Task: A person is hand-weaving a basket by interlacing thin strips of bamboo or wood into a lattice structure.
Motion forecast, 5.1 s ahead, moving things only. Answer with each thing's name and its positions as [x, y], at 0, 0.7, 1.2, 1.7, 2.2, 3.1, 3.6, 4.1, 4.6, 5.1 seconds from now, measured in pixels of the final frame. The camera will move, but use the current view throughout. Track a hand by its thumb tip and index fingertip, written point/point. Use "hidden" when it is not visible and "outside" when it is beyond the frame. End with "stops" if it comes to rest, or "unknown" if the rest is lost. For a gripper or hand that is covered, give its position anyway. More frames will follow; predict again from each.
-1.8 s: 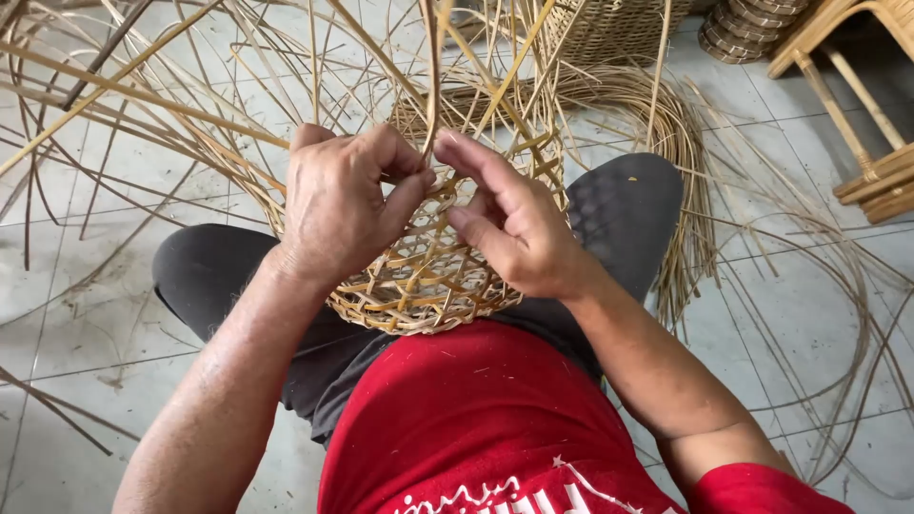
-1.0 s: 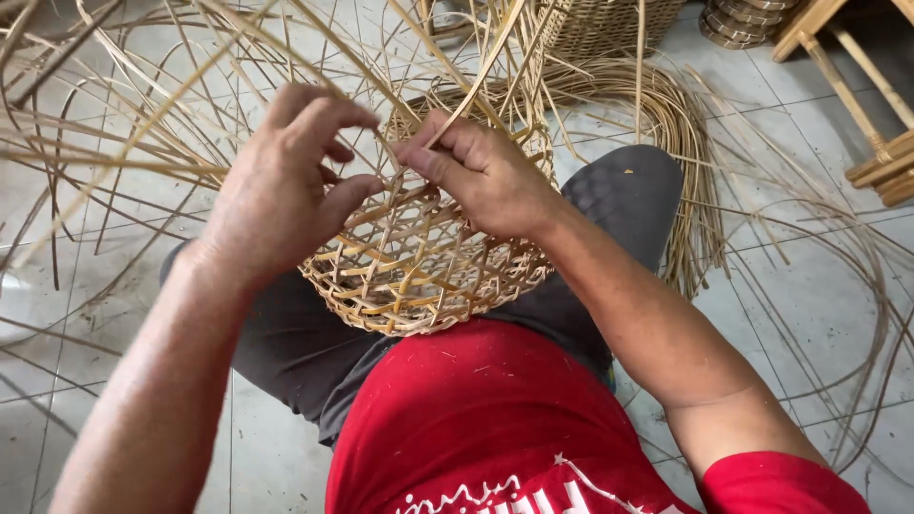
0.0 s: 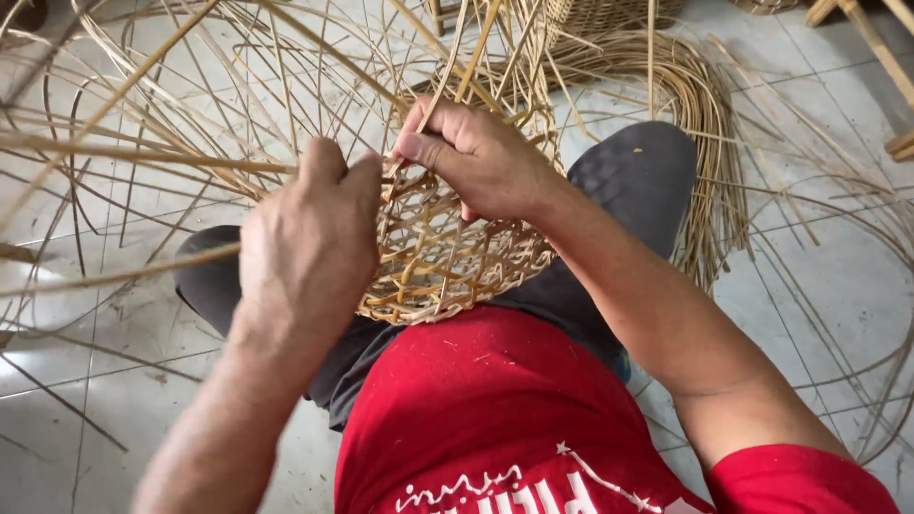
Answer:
partly woven lattice basket: [436, 236] [439, 233] [438, 230] [437, 206] [440, 207] [445, 234] [441, 237] [440, 244] [457, 236] [439, 241]
left hand: [350, 204]/[358, 188] [411, 171]/[368, 174] [329, 196]/[366, 168] [373, 182]/[362, 133] [400, 133]/[401, 72] [413, 179]/[417, 147] [409, 184]/[411, 156] [397, 209]/[388, 178] [403, 193]/[393, 169] [393, 179]/[401, 167]
right hand: [396, 138]/[406, 157] [405, 142]/[411, 160] [403, 129]/[394, 151] [507, 111]/[531, 45] [567, 154]/[578, 137] [439, 159]/[402, 118] [462, 161]/[406, 111] [458, 159]/[412, 144] [399, 124]/[358, 77] [396, 131]/[415, 139]

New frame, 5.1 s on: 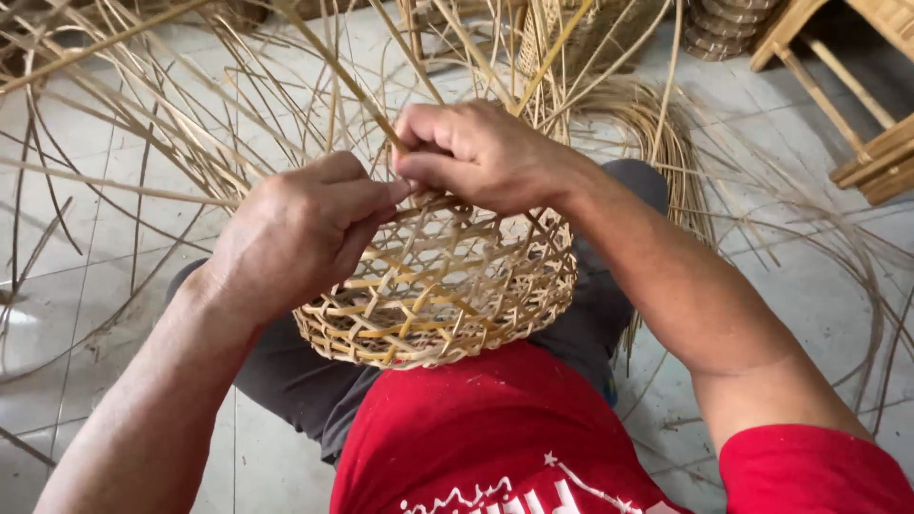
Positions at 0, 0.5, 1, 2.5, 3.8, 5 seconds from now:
partly woven lattice basket: [434, 264] [427, 257] [423, 266] [456, 264] [447, 272] [444, 269]
left hand: [391, 208]/[398, 198] [280, 296]/[296, 270] [286, 200]/[278, 198] [309, 243]/[305, 234] [379, 126]/[366, 96] unknown
right hand: [395, 166]/[411, 174] [401, 176]/[411, 167] [411, 189]/[424, 190] [459, 176]/[445, 207] [431, 188]/[432, 196] [410, 184]/[423, 195]

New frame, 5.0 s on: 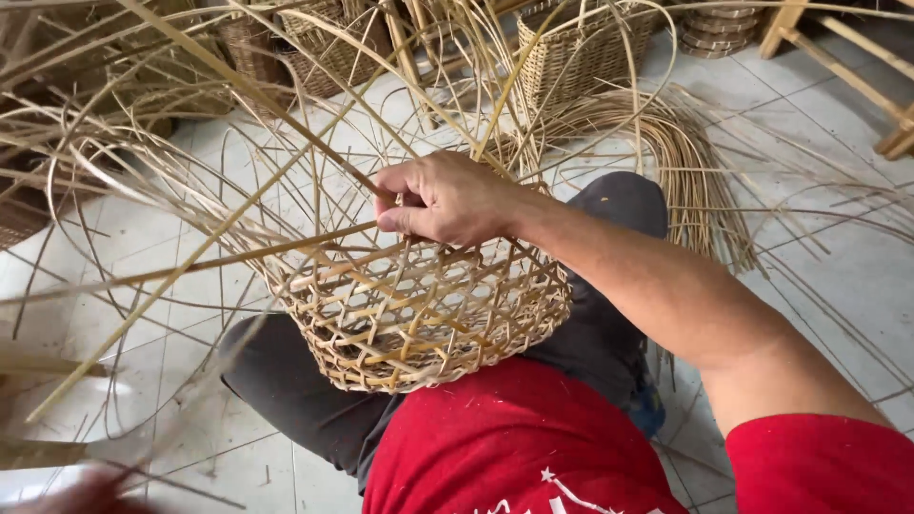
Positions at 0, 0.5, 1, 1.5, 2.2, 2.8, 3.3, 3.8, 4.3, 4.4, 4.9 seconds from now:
partly woven lattice basket: [421, 290] [430, 289] [420, 289] [419, 291] [422, 286] [420, 286] [426, 292] [414, 290] [396, 311] [402, 306] [396, 296]
right hand: [381, 220]/[394, 228] [382, 217]/[394, 225] [382, 215]/[392, 217] [378, 212]/[389, 218] [372, 217]/[385, 223] [377, 191]/[353, 161] [381, 196]/[363, 168] [378, 198]/[349, 159] [383, 230]/[346, 214] [371, 228]/[339, 213] [376, 242]/[377, 240]

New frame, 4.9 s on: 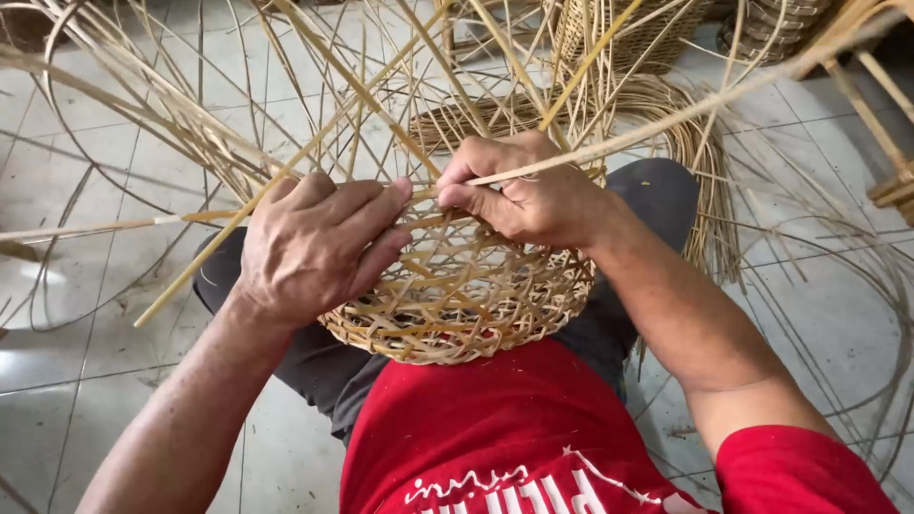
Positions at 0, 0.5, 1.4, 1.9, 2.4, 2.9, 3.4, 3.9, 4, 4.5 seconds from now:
partly woven lattice basket: [450, 264] [450, 272] [453, 267] [458, 265] [466, 261] [471, 261] [479, 258] [459, 262] [457, 259] [448, 246]
left hand: [414, 235]/[409, 189] [418, 241]/[407, 204] [427, 228]/[417, 188] [419, 218]/[410, 194] [426, 201]/[408, 200] [420, 195]/[402, 211] [405, 188]/[386, 209] [420, 181]/[399, 206] [424, 177]/[403, 208] [425, 155]/[400, 181]
right hand: [441, 200]/[440, 197] [435, 178]/[442, 190] [447, 260]/[454, 193] [488, 219]/[464, 182] [575, 67]/[608, 16] [399, 74]/[390, 97] [412, 71]/[366, 62] [542, 89]/[480, 79] [585, 77]/[523, 36] [140, 0]/outside

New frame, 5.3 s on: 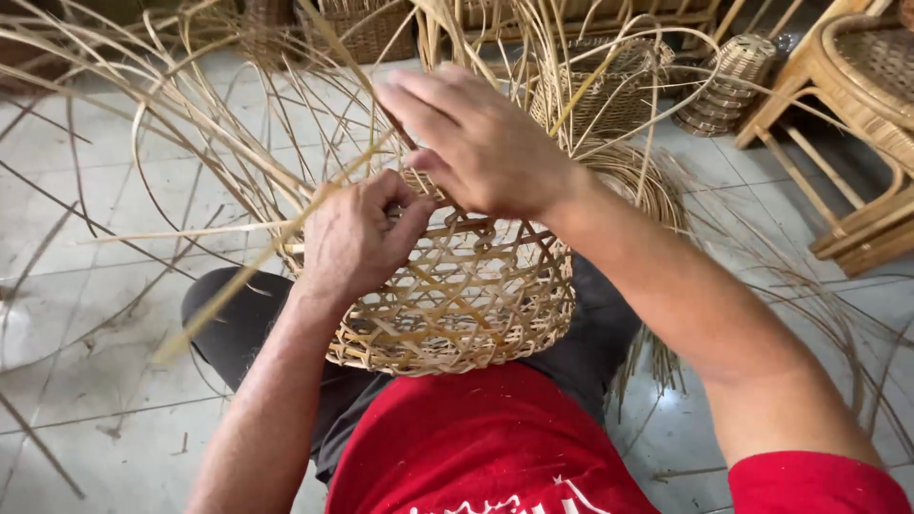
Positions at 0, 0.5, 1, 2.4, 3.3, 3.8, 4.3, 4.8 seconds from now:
partly woven lattice basket: [446, 278] [456, 276] [454, 278] [447, 283] [445, 285] [469, 281] [467, 265] [454, 267]
left hand: [427, 200]/[410, 216] [433, 229]/[421, 210] [432, 235]/[412, 223] [375, 234]/[372, 214] [370, 251]/[309, 252] [386, 251]/[361, 222] [446, 219]/[418, 204] [426, 226]/[404, 207]
right hand: [402, 163]/[377, 90] [463, 235]/[446, 170] [448, 245]/[437, 186] [428, 293]/[448, 211] [423, 301]/[412, 202] [608, 239]/[628, 190] [562, 217]/[586, 179] [429, 266]/[426, 184]

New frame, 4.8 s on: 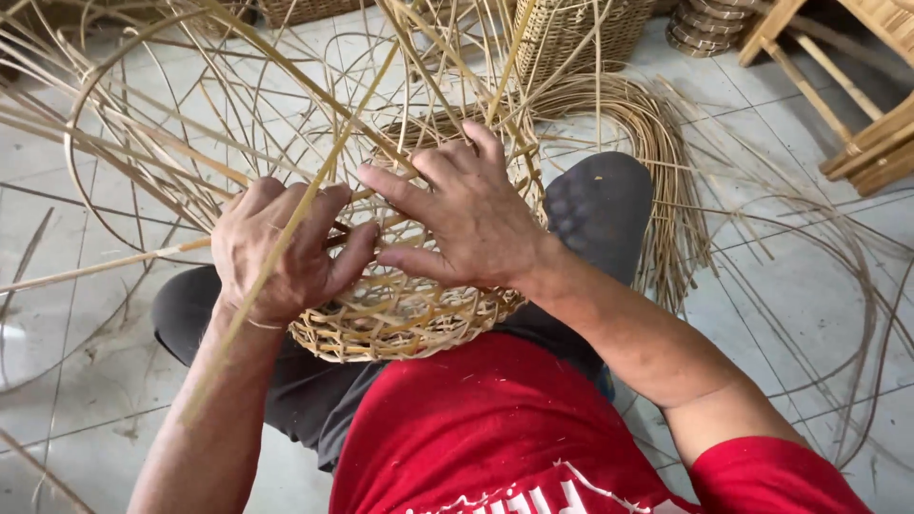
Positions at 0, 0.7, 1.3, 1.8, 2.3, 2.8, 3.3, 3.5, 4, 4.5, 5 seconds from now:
partly woven lattice basket: [411, 260] [416, 265] [404, 270] [427, 258] [437, 263] [445, 269] [434, 262] [420, 270] [387, 261] [379, 265] [384, 255]
left hand: [374, 217]/[345, 198] [384, 225]/[356, 223] [359, 222]/[336, 202] [345, 208]/[337, 201] [346, 217]/[339, 201] [361, 231]/[352, 202] [366, 214]/[353, 192] [361, 214]/[348, 195] [283, 209]/[295, 194] [70, 260]/[21, 285] [203, 249]/[191, 211]
right hand: [381, 264]/[366, 168] [398, 275]/[392, 196] [398, 286]/[386, 186] [563, 208]/[589, 150] [544, 245]/[550, 197] [556, 258]/[560, 212] [545, 248]/[548, 208] [422, 238]/[398, 201] [391, 198]/[394, 175] [390, 198]/[393, 178] [389, 196]/[382, 182]

